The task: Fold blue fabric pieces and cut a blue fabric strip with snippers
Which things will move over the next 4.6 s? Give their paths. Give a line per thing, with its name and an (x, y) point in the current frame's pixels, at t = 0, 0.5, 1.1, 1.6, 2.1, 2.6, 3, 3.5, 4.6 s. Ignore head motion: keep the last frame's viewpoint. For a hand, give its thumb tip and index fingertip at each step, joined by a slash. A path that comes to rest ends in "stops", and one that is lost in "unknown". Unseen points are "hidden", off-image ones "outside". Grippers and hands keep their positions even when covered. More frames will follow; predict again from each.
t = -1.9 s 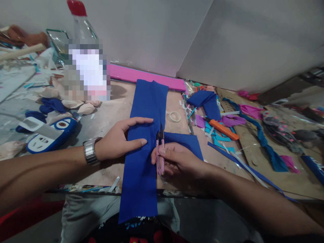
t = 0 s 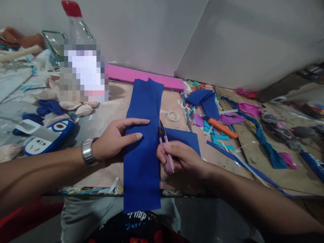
left hand: (146, 135)/(149, 122) (147, 139)/(151, 126) (147, 137)/(150, 124) (148, 140)/(152, 126) (147, 139)/(151, 122) (148, 140)/(152, 123) (147, 139)/(151, 122) (143, 127)/(144, 110) (146, 133)/(142, 109)
right hand: (161, 142)/(161, 162) (158, 143)/(158, 161) (160, 147)/(161, 165) (159, 143)/(159, 162) (157, 146)/(159, 163) (155, 148)/(160, 165) (155, 146)/(160, 165) (155, 148)/(159, 165) (158, 142)/(159, 160)

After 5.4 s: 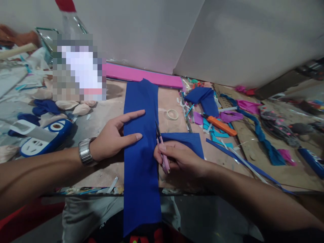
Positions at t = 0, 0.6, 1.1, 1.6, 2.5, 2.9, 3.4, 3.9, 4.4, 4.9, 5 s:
left hand: (146, 135)/(144, 112) (146, 138)/(147, 114) (146, 135)/(143, 108) (144, 137)/(141, 106) (146, 138)/(142, 107) (147, 141)/(144, 107) (148, 144)/(146, 110) (148, 145)/(147, 111) (148, 145)/(147, 110) (147, 142)/(146, 109) (148, 143)/(146, 108)
right hand: (155, 143)/(158, 163) (156, 140)/(157, 158) (156, 141)/(157, 157) (156, 144)/(157, 159) (155, 143)/(157, 159) (158, 141)/(159, 158) stops

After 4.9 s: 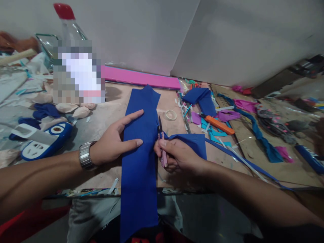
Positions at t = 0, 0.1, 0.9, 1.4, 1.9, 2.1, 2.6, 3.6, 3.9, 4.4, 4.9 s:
large blue fabric strip: (144, 150) (144, 150) (145, 150) (142, 146) (140, 147) (137, 141) (135, 142) (140, 142) (138, 145) (139, 147) (134, 147)
pink-handled snippers: (163, 142) (162, 143) (162, 146) (162, 144) (160, 147) (159, 142) (158, 138) hidden hidden (200, 116) (162, 110)
left hand: (146, 142)/(144, 111) (147, 143)/(144, 109) (145, 141)/(140, 108) (142, 129)/(139, 108) (144, 137)/(136, 105) (139, 126)/(134, 103) (136, 121)/(127, 98) (135, 121)/(130, 103) (136, 125)/(130, 105) (138, 131)/(130, 104) (132, 115)/(130, 104)
right hand: (157, 138)/(158, 155) (157, 139)/(158, 156) (156, 142)/(161, 159) (157, 141)/(160, 159) (152, 144)/(159, 160) (149, 145)/(157, 154) (153, 141)/(152, 141) unknown

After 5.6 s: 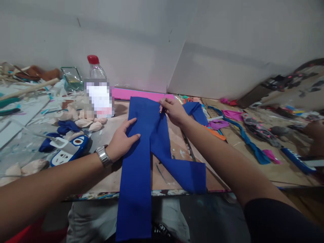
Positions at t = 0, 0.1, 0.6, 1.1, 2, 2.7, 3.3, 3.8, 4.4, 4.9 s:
large blue fabric strip: (143, 152) (143, 152) (143, 152) (145, 155) (147, 154) stops
pink-handled snippers: (164, 103) (162, 102) (159, 139) (154, 181) (159, 152) (158, 150) (158, 149) stops
left hand: (140, 133)/(138, 118) (140, 134)/(136, 117) (138, 134)/(133, 114) (138, 133)/(132, 114) (141, 133)/(133, 116) (143, 139)/(134, 117) stops
right hand: (158, 99)/(161, 105) (154, 100)/(159, 105) (157, 139)/(158, 144) (154, 171)/(154, 180) (157, 140)/(155, 155) (155, 142)/(155, 155) (153, 142)/(154, 154) unknown

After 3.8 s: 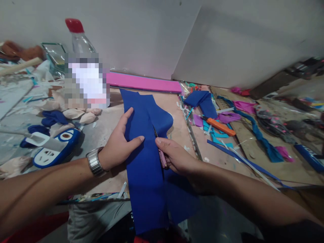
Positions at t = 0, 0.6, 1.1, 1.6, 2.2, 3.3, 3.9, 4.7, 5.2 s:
large blue fabric strip: (149, 153) (149, 153) (149, 152) (149, 153) (151, 153) (151, 149) (150, 146) (151, 147) (150, 150)
left hand: (144, 136)/(134, 108) (146, 137)/(137, 108) (145, 135)/(136, 107) (143, 129)/(141, 114) (146, 134)/(142, 114) (144, 128)/(141, 117) (142, 128)/(135, 106) (146, 131)/(138, 107) (145, 131)/(136, 108)

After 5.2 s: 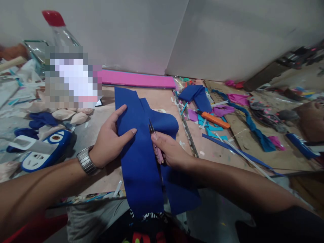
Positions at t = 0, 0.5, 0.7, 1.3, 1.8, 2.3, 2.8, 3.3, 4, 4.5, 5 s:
left hand: (137, 128)/(128, 105) (136, 127)/(128, 105) (136, 126)/(128, 105) (137, 128)/(132, 108) (136, 128)/(130, 107) (140, 133)/(135, 111) (136, 128)/(130, 107) (139, 133)/(134, 109) (138, 131)/(133, 108) (138, 132)/(133, 108) (134, 125)/(127, 105)

